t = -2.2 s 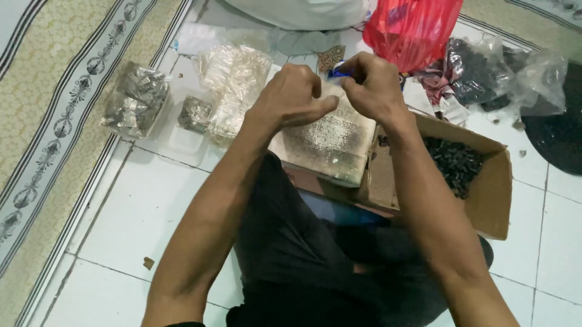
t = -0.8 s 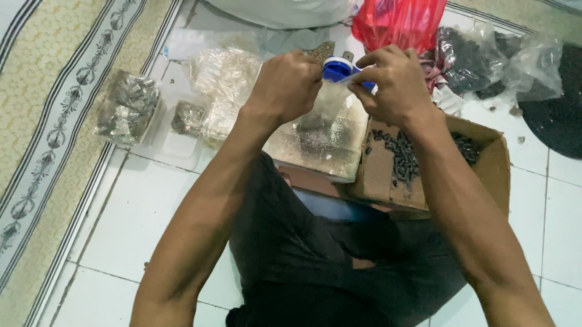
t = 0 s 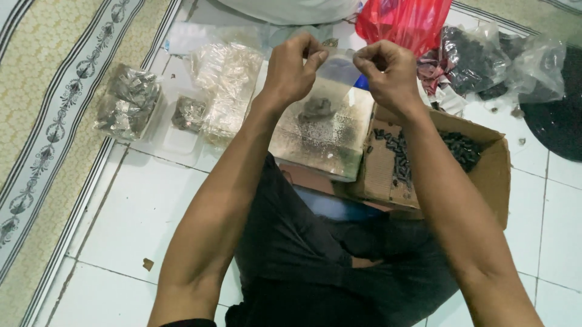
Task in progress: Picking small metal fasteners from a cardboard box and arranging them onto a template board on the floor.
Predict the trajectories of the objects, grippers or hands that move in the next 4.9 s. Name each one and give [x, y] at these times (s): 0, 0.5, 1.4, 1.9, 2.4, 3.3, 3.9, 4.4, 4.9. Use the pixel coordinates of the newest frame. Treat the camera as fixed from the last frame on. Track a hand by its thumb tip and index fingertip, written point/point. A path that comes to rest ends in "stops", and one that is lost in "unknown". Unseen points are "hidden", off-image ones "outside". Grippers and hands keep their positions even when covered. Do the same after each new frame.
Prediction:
clear plastic bag of metal fasteners: [322, 95] [320, 109] [312, 120] [314, 123] [313, 122] [310, 122] [311, 121] stops
left hand: [321, 55]/[317, 58] [322, 138]/[320, 138] [308, 178]/[314, 132] [304, 174]/[311, 140] [311, 157]/[311, 155] [304, 152]/[293, 145] [309, 148]/[312, 144] [308, 126]/[306, 121] [304, 127]/[300, 131]
right hand: [356, 61]/[358, 60] [345, 140]/[348, 137] [319, 172]/[316, 127] [326, 179]/[320, 149] [330, 158]/[332, 156] [321, 160]/[316, 151] [333, 148]/[329, 145] [327, 130]/[332, 118] [327, 128]/[332, 128]

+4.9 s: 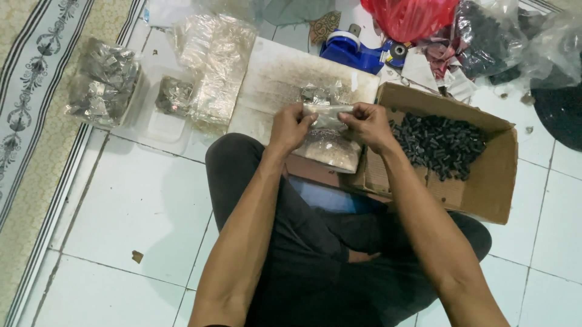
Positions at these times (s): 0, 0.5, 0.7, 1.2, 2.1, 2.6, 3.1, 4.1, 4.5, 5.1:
clear plastic bag of metal fasteners: [325, 107] [323, 107] [322, 107] [321, 108] [322, 108] [322, 109] [321, 109] [334, 96] [329, 112] [325, 103]
left hand: [314, 117]/[309, 121] [313, 117]/[308, 120] [315, 118]/[307, 118] [308, 117]/[302, 116] [317, 116]/[304, 114] [312, 117]/[304, 117] [311, 116]/[305, 118] [317, 95]/[325, 87] [320, 133]/[316, 124] [322, 123]/[321, 98]
right hand: [339, 119]/[344, 118] [336, 115]/[338, 120] [336, 120]/[343, 119] [338, 115]/[343, 113] [339, 113]/[344, 107] [339, 114]/[343, 108] [339, 114]/[344, 107] [347, 110]/[343, 92] [345, 138]/[341, 117] [328, 117]/[333, 92]

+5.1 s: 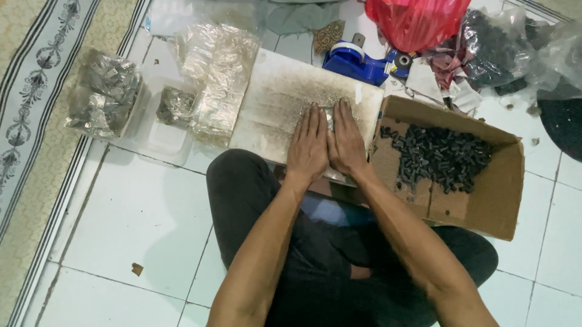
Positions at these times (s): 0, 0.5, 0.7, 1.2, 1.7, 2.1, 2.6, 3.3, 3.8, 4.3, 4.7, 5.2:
clear plastic bag of metal fasteners: [327, 123] [331, 118] [340, 114] [353, 115] [353, 115] [353, 115] [353, 115] [353, 115] [353, 115] [353, 115] [353, 115] [339, 139]
small piece of clear tape: hidden hidden hidden hidden hidden hidden [385, 85] [391, 92] [381, 101] [373, 109] [376, 114] [373, 101]
left hand: [324, 137]/[323, 110] [322, 137]/[320, 109] [332, 137]/[321, 104] [374, 99]/[356, 67] [376, 94]/[358, 59] [397, 101]/[382, 73] [407, 96]/[387, 79] [394, 98]/[386, 83] [379, 99]/[381, 101] [368, 103]/[363, 102] [355, 103]/[349, 101] [329, 116]/[316, 91]
right hand: [329, 130]/[335, 105] [325, 130]/[336, 101] [330, 128]/[341, 99] [383, 78]/[385, 60] [379, 68]/[384, 46] [393, 81]/[399, 63] [386, 90]/[387, 85] [397, 98]/[395, 86] [373, 118]/[378, 84] [377, 125]/[373, 107] [376, 114]/[376, 114] [355, 114]/[371, 99]

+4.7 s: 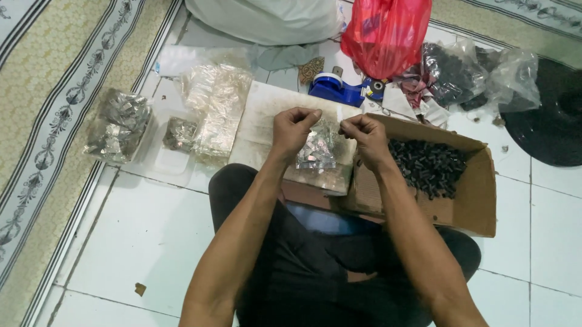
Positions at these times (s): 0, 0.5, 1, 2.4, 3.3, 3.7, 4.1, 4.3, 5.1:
clear plastic bag of metal fasteners: [316, 151] [313, 149] [312, 149] [315, 143] [312, 146] [313, 146] [312, 145] [310, 146] [306, 143]
small piece of clear tape: [342, 124] [343, 118] [339, 117] [341, 132] [341, 136] [339, 130] [338, 129] [332, 130] [308, 138]
left hand: [321, 114]/[317, 114] [305, 132]/[292, 112] [312, 146]/[305, 128] [303, 145]/[302, 148] [299, 141]/[299, 149] [306, 145]/[304, 147] [303, 142]/[300, 148] stops
right hand: [341, 124]/[342, 125] [328, 129]/[342, 116] [326, 133]/[337, 118] [330, 144]/[339, 133] [328, 142]/[338, 136] [324, 144]/[336, 132] [326, 143]/[336, 130] [329, 134]/[336, 128] [315, 146]/[321, 140]

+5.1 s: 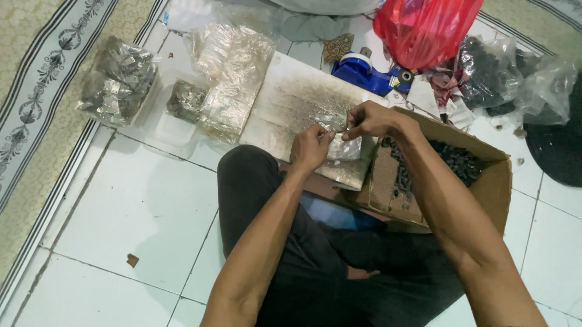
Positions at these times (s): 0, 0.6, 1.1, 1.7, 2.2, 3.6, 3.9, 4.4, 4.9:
clear plastic bag of metal fasteners: [340, 139] [341, 140] [339, 141] [338, 140] [336, 135] [346, 134] [354, 131] [349, 136] [356, 126]
left hand: [332, 135]/[327, 137] [331, 135]/[327, 137] [334, 141]/[324, 137] [335, 140]/[321, 134] [334, 136]/[318, 129] [337, 152]/[338, 114] [339, 143]/[349, 122] [340, 140]/[333, 131] [354, 142]/[352, 119]
right hand: [345, 141]/[351, 135] [338, 135]/[343, 127] [335, 127]/[337, 120] [336, 122]/[336, 118] [345, 118]/[343, 113] [340, 150]/[348, 121] [349, 146]/[356, 124] [356, 140]/[359, 134] [359, 141]/[366, 122]

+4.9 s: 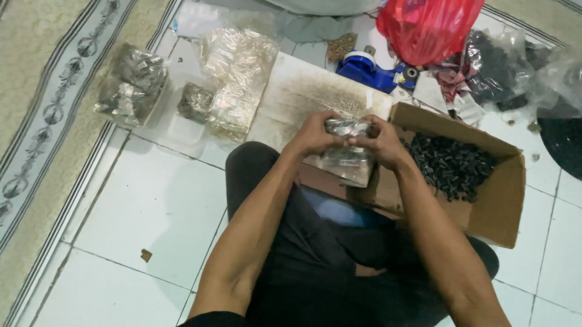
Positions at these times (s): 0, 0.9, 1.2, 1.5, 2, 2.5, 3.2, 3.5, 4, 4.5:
clear plastic bag of metal fasteners: [346, 129] [178, 134] [179, 141] [185, 136] [181, 135] [183, 127] [175, 131] stops
left hand: [344, 144]/[343, 123] [171, 138]/[155, 138] [176, 152]/[163, 143] [185, 150]/[179, 144] [186, 153]/[183, 152] [177, 134]/[172, 138] [381, 168]/[381, 173] [372, 171]/[368, 173] [387, 180]/[386, 173] [357, 151]/[358, 139]
right hand: [349, 144]/[356, 125] [192, 128]/[196, 113] [203, 140]/[196, 127] [198, 154]/[200, 142] [193, 150]/[187, 130] [283, 142]/[286, 121] [400, 186]/[401, 183] [392, 200]/[395, 201] [396, 199]/[399, 201] [409, 168]/[411, 165]

